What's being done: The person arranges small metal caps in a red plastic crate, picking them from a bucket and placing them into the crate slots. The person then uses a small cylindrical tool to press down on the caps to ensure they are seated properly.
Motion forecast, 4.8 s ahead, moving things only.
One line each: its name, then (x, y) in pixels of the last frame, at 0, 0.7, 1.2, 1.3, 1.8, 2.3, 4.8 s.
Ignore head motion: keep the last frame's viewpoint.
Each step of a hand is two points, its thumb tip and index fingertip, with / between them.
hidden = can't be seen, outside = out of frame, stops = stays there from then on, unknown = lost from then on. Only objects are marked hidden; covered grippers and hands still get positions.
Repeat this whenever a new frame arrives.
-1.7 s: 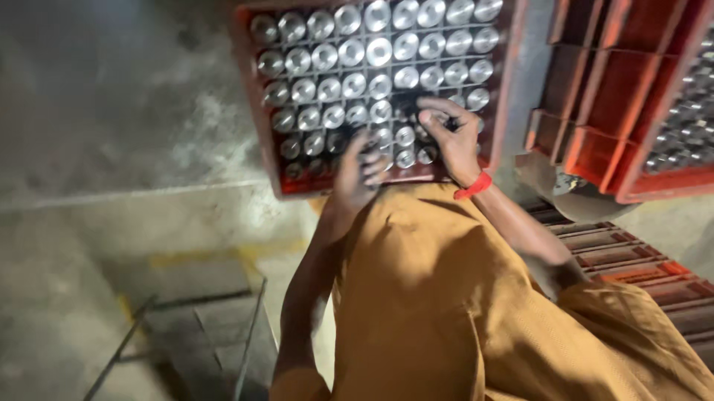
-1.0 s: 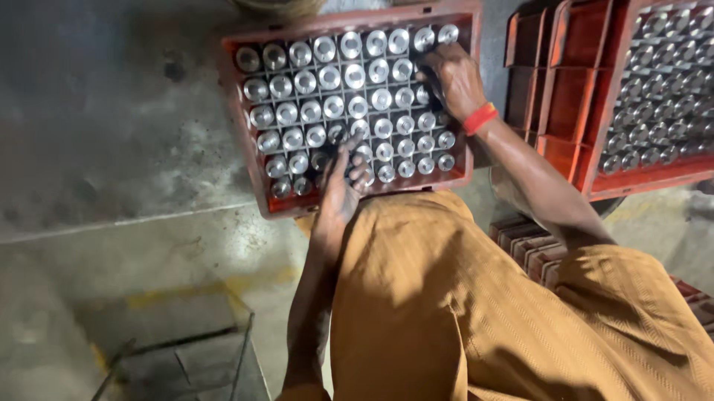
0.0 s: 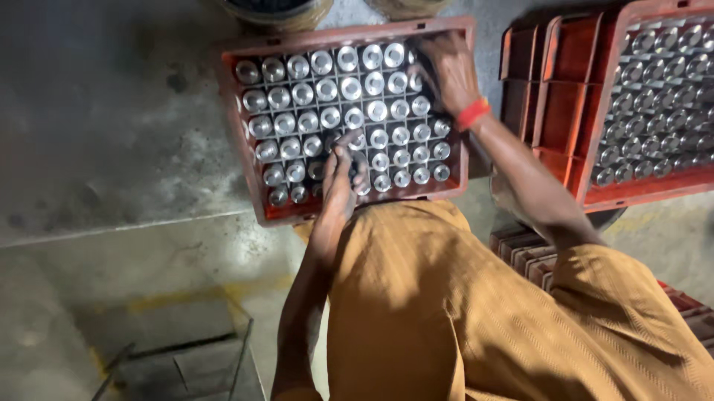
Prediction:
left hand: (340, 146)/(359, 136) (346, 146)/(359, 146) (374, 155)/(378, 144) (370, 155)/(377, 147) (353, 150)/(365, 140) (357, 156)/(364, 148) (284, 7)/outside
right hand: (416, 63)/(421, 49) (442, 51)/(444, 46) (390, 156)/(388, 145) (394, 154)/(392, 142) (444, 82)/(440, 66) (435, 121)/(437, 108) (435, 148)/(442, 129)

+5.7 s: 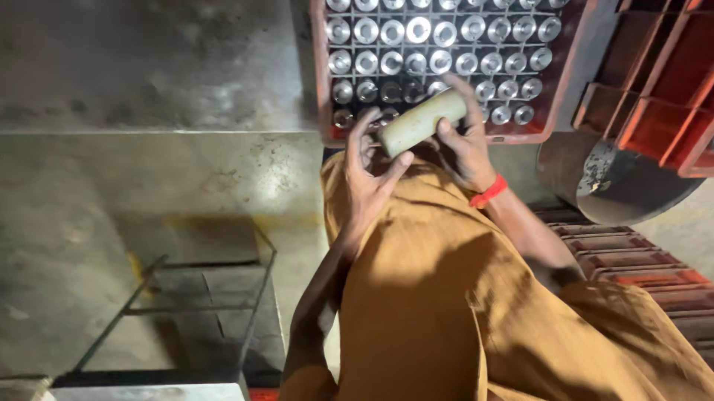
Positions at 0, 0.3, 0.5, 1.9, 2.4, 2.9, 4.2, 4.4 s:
cream cylindrical tool: (423, 123) (426, 126) (438, 139) (592, 52) outside outside outside outside
left hand: (408, 156)/(374, 115) (401, 164)/(384, 124) (408, 177)/(408, 148) (307, 12)/(262, 0) (311, 10)/outside (318, 13)/outside (316, 13)/outside (321, 15)/outside
right hand: (441, 122)/(450, 82) (442, 133)/(461, 80) (452, 151)/(481, 93) (565, 68)/(595, 47) (569, 1)/outside outside outside (514, 14)/outside

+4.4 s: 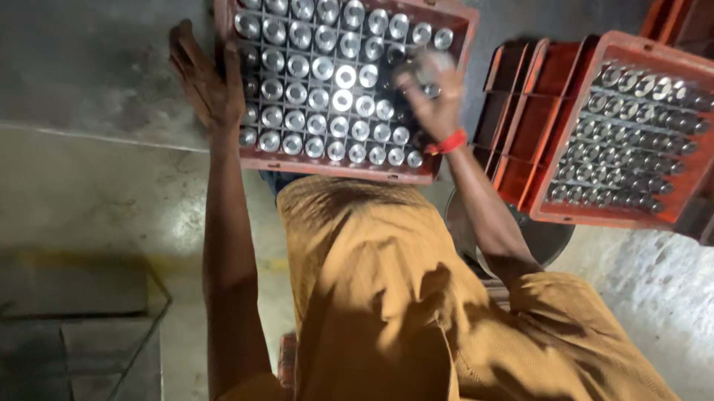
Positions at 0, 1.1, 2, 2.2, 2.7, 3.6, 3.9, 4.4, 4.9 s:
cream cylindrical tool: (426, 67) (399, 135) (417, 161) (399, 140) (394, 134) (376, 100) (393, 110) (414, 66) (419, 23)
right hand: (406, 80)/(420, 52) (385, 148)/(393, 128) (400, 171)/(412, 154) (388, 148)/(400, 135) (378, 145)/(393, 130) (361, 112)/(369, 94) (380, 116)/(392, 93) (398, 73)/(418, 44) (394, 42)/(410, 13)

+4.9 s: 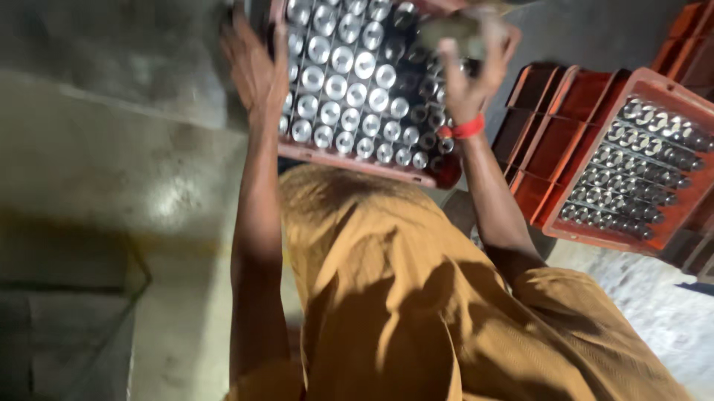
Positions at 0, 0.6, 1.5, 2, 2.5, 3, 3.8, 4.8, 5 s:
cream cylindrical tool: (457, 33) (470, 5) (440, 57) (434, 9) outside (411, 33) (356, 94) (381, 128) (360, 128)
left hand: (283, 26)/(237, 3) (281, 27)/(237, 1) (284, 30)/(239, 3) (291, 33)/(249, 8) (300, 35)/(260, 10) (307, 34)/(265, 5) (307, 31)/(268, 1) (310, 25)/(274, 9) (307, 25)/(271, 7)
right hand: (429, 48)/(451, 23) (451, 15)/outside (442, 61)/(464, 35) (419, 21)/outside (374, 3)/outside (395, 46)/(416, 12) (347, 104)/(352, 85) (364, 139)/(385, 121) (344, 151)/(346, 133)

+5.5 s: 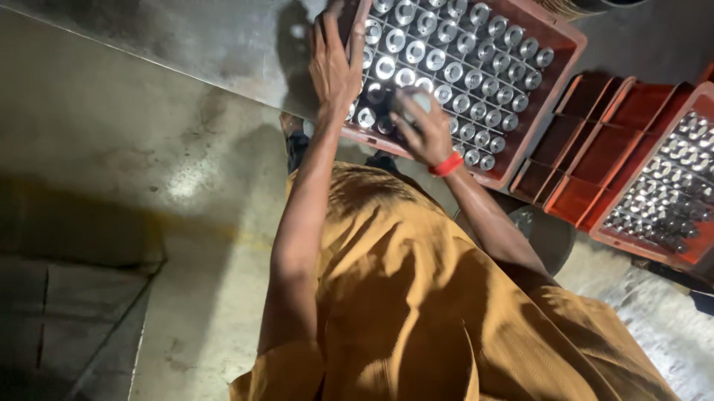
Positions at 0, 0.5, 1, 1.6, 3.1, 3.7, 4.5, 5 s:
cream cylindrical tool: (413, 104) (399, 94) (399, 81) (417, 74) outside outside (494, 44) outside
left hand: (360, 27)/(334, 1) (330, 69)/(314, 56) (330, 69)/(318, 58) (329, 76)/(320, 65) (329, 91)/(319, 79) (330, 99)/(319, 86) (359, 150)/(345, 118) (342, 123)/(327, 95)
right hand: (403, 122)/(414, 98) (395, 111)/(413, 86) (380, 96)/(394, 76) (401, 90)/(424, 66) (431, 5)/outside outside (490, 68)/(560, 55) unknown

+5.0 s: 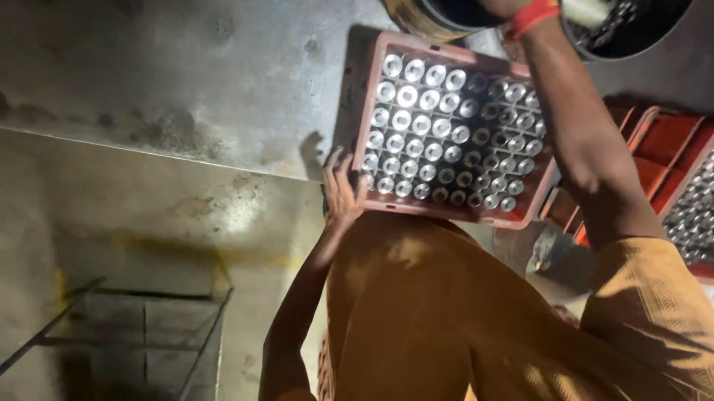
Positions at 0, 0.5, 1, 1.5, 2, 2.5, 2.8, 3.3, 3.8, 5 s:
cream cylindrical tool: (480, 41) outside outside outside outside outside outside outside outside hidden
shiny metal cylinder: (414, 70) (414, 70) (414, 70) (411, 67) (455, 84) (411, 64) stops
shiny metal cylinder: (386, 91) (386, 91) (386, 91) (382, 89) (379, 87) (376, 85) (377, 85) (376, 96) (376, 89) (373, 84)
shiny metal cylinder: (407, 96) (407, 96) (407, 96) (407, 96) (407, 96) (407, 96) (403, 94) (438, 106) (405, 87) (395, 86)
left hand: (365, 175)/(348, 154) (352, 149)/(331, 128) (374, 118)/(360, 97) (385, 57)/(370, 28) (363, 49)/(357, 39) (379, 95)/(388, 78) (375, 96)/(363, 70) (363, 79)/(354, 66) (364, 118)/(375, 94) (364, 136)/(372, 110)

